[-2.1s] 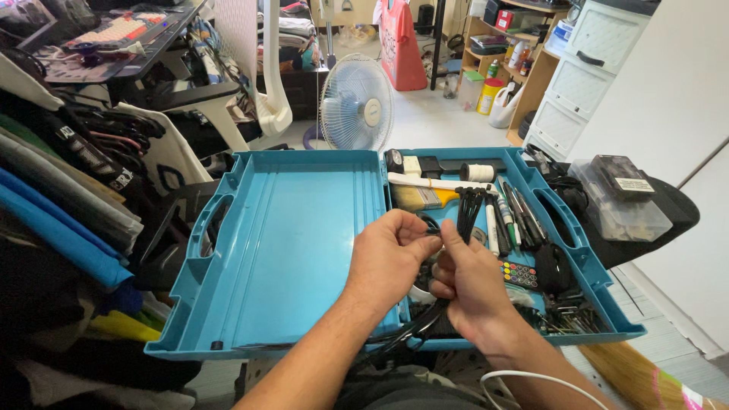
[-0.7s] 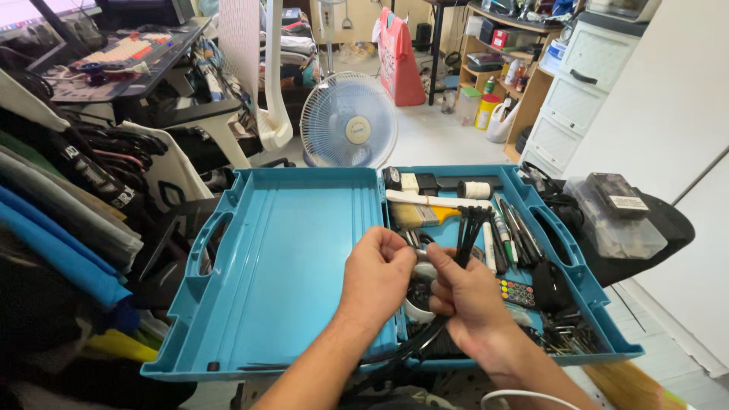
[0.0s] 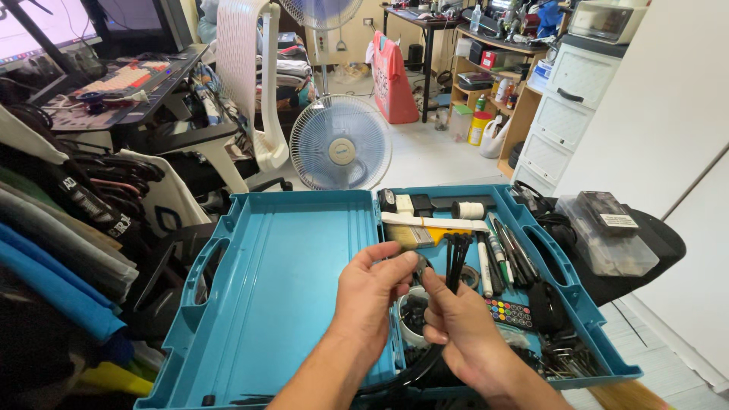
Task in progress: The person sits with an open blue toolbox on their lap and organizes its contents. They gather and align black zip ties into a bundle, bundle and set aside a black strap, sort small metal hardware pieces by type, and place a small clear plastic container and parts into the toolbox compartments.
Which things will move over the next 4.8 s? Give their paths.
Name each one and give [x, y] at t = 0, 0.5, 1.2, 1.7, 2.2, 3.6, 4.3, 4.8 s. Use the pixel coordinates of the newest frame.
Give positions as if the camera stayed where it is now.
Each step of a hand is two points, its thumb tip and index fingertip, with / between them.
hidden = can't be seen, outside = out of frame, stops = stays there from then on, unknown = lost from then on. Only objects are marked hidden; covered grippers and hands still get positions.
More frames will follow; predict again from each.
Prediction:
bundle of long black zip ties: [442, 333] [435, 328] [425, 327] [426, 329] [406, 307] [375, 292] [369, 305] [368, 309]
left hand: [412, 258]/[399, 246] [378, 252]/[372, 235] [399, 250]/[391, 243] [413, 217]/[405, 207] [428, 194]/[426, 197] [341, 304]/[333, 300] [506, 273]/[465, 273] [477, 256]/[467, 254]
right hand: [430, 272]/[434, 288] [467, 259]/[435, 278] [441, 255]/[426, 269] [434, 261]/[417, 277] [418, 233]/[398, 257] [443, 249]/[415, 276] [433, 274]/[410, 255] [427, 277]/[422, 259]

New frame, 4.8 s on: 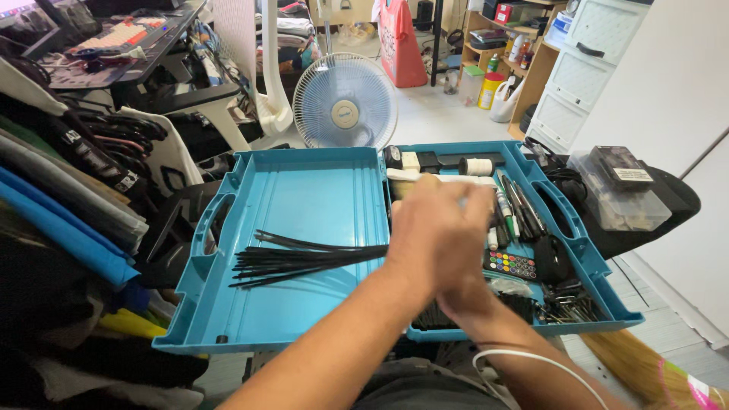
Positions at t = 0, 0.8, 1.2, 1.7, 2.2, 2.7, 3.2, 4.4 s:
bundle of long black zip ties: [370, 252] [384, 242] [384, 243] [381, 246] [381, 250] [383, 251] [387, 251] [367, 235]
small dark tie strap: hidden [403, 206] [407, 224] [413, 231] [413, 232] [421, 236] [428, 240] [402, 228]
left hand: [481, 196]/[470, 197] [424, 211]/[404, 204] [422, 210]/[403, 210] [427, 215]/[407, 216] [429, 221]/[405, 209] [429, 227]/[423, 234] [424, 255]/[416, 247] [402, 215]/[399, 225]
right hand: [430, 221]/[425, 205] [464, 200]/[423, 213] [464, 202]/[426, 214] [460, 200]/[425, 219] [465, 202]/[449, 230] [464, 199]/[451, 229] [468, 194]/[455, 224] [406, 233]/[404, 225]

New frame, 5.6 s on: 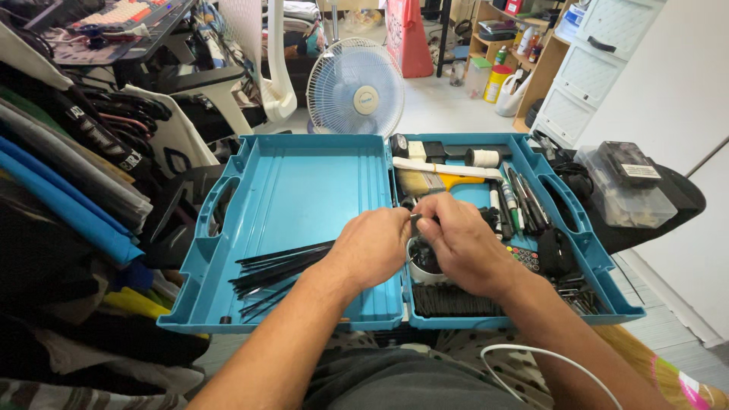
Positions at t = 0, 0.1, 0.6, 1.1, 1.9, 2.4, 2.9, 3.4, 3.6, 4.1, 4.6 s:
bundle of long black zip ties: [370, 245] [370, 247] [369, 253] [370, 256] [373, 262] [381, 253] [388, 245] [386, 244] [386, 244] [377, 233] [385, 222]
left hand: [413, 226]/[406, 234] [414, 229]/[407, 235] [416, 228]/[410, 224] [419, 231]/[409, 230] [418, 248]/[409, 244] [422, 248]/[412, 241] [426, 247]/[418, 242] [424, 248]/[412, 244] [428, 250]/[425, 238] [411, 225]/[400, 225] [419, 214]/[412, 217]
right hand: [423, 224]/[425, 212] [422, 226]/[424, 216] [422, 227]/[422, 219] [424, 220]/[428, 218] [422, 224]/[426, 223] [427, 223]/[427, 224] [426, 229]/[422, 236] [427, 236]/[424, 257] [427, 240]/[418, 246] [441, 206]/[456, 217] [434, 206]/[431, 221]

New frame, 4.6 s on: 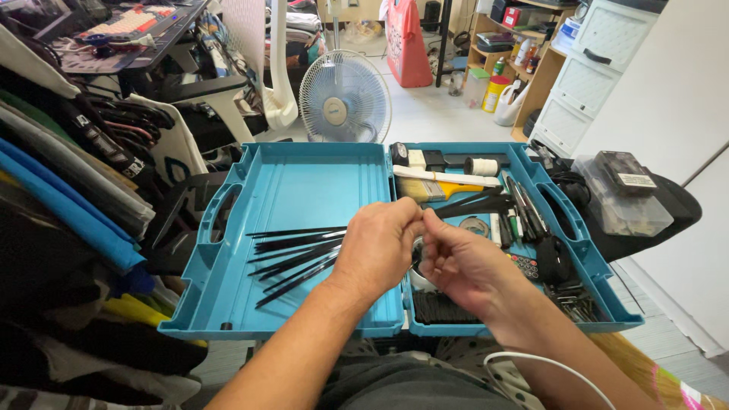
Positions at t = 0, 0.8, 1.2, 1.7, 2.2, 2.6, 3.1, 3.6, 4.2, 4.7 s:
bundle of long black zip ties: [385, 230] [396, 233] [391, 242] [387, 240] [409, 241] [413, 246] [436, 242] [447, 247] [441, 258] [454, 255]
small dark tie strap: hidden hidden hidden hidden hidden [526, 225] [551, 223] [564, 244] [559, 256] [574, 249]
left hand: [419, 222]/[412, 225] [425, 230]/[416, 230] [421, 240]/[417, 238] [416, 237]/[411, 235] [408, 250]/[393, 251] [368, 263]/[354, 266] [387, 261]/[379, 261] [398, 256]/[381, 254] [368, 272]/[352, 274] [372, 269]/[356, 270]
right hand: [434, 214]/[430, 229] [454, 208]/[448, 224] [491, 203]/[477, 211] [473, 209]/[452, 216] [501, 210]/[484, 217] [499, 216]/[483, 226] [406, 260]/[411, 224] [399, 257]/[397, 239] [408, 264]/[400, 249] [392, 276]/[387, 251]

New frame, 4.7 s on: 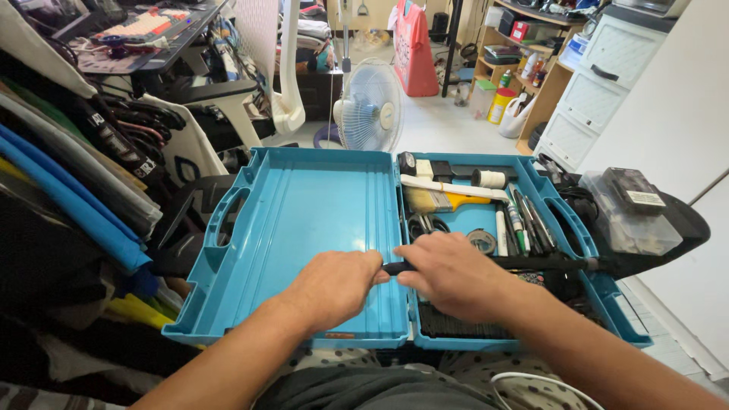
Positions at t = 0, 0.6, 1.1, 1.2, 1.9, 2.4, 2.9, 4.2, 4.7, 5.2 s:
bundle of long black zip ties: [467, 265] [479, 268] [481, 263] [481, 263] [474, 272] [476, 272] [479, 280] [477, 286] [470, 276] [469, 225]
small dark tie strap: [591, 264] [596, 292] [592, 289] [591, 293] [584, 294] [587, 285] [594, 280] [599, 285] [597, 286] hidden
left hand: [385, 277]/[368, 277] [364, 246]/[344, 235] [351, 345]/[341, 333] [353, 340]/[347, 331] [308, 213]/[315, 202] [361, 215]/[369, 207] [365, 222]/[374, 218] [336, 232]/[341, 228] [312, 232]/[318, 227] [398, 237]/[403, 241]
right hand: [404, 285]/[399, 259] [379, 263]/[391, 257] [381, 247]/[390, 248] [381, 246]/[389, 247] [356, 275]/[385, 267] [366, 264]/[373, 257] [366, 280]/[373, 280] [504, 311]/[489, 245] [503, 284]/[490, 266] [460, 237]/[481, 236]

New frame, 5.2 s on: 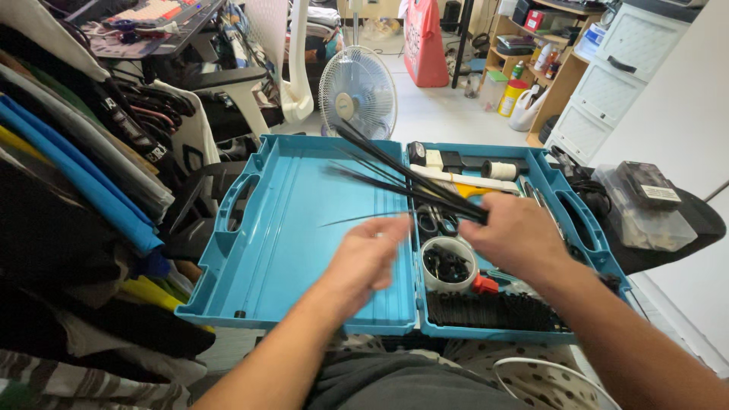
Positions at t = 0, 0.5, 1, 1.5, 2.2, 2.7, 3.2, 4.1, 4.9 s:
bundle of long black zip ties: [473, 213] [452, 244] [456, 245] [488, 253] [483, 256] [476, 258] [472, 268] stops
small dark tie strap: hidden hidden hidden hidden [605, 295] [595, 293] [595, 295] [589, 302] [587, 299]
left hand: [403, 222]/[408, 227] [428, 197]/[436, 231] [369, 178]/[392, 213] [400, 185]/[418, 217] [373, 184]/[378, 214] [365, 186]/[374, 213] [359, 193]/[359, 222] [316, 205]/[318, 199] [314, 206]/[316, 209]
right hand: [464, 225]/[485, 224] [435, 253]/[449, 255] [454, 257]/[474, 264] [418, 241]/[428, 233] [392, 241]/[400, 236] [373, 229]/[368, 208] [368, 239]/[370, 224] [360, 229]/[367, 237] [356, 229]/[361, 240]

